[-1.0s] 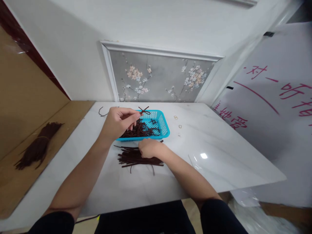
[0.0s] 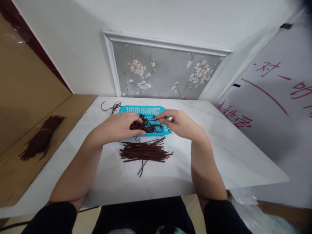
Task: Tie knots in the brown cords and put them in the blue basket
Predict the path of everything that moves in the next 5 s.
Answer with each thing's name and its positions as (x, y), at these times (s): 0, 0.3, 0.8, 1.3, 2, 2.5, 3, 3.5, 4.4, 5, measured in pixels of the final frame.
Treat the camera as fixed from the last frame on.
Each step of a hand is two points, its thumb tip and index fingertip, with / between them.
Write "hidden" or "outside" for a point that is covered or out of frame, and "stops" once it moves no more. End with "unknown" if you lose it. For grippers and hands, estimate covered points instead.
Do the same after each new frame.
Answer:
single brown cord: (153, 119) (148, 118) (146, 113) (147, 104) (151, 109) (151, 106) (153, 108) (153, 109) (149, 109) (150, 113)
left hand: (146, 130)/(143, 126) (150, 121)/(148, 123) (140, 115)/(142, 118) (138, 102)/(140, 103) (149, 113)/(146, 111) (147, 111)/(142, 103) (149, 114)/(155, 113) (150, 113)/(154, 109) (149, 111)/(148, 110) (149, 114)/(149, 113)
right hand: (161, 120)/(154, 121) (153, 118)/(147, 119) (152, 114)/(154, 119) (156, 103)/(151, 107) (156, 105)/(150, 107) (152, 107)/(153, 105) (152, 107)/(149, 105) (151, 110)/(149, 106) (151, 109)/(147, 106) (151, 111)/(149, 110)

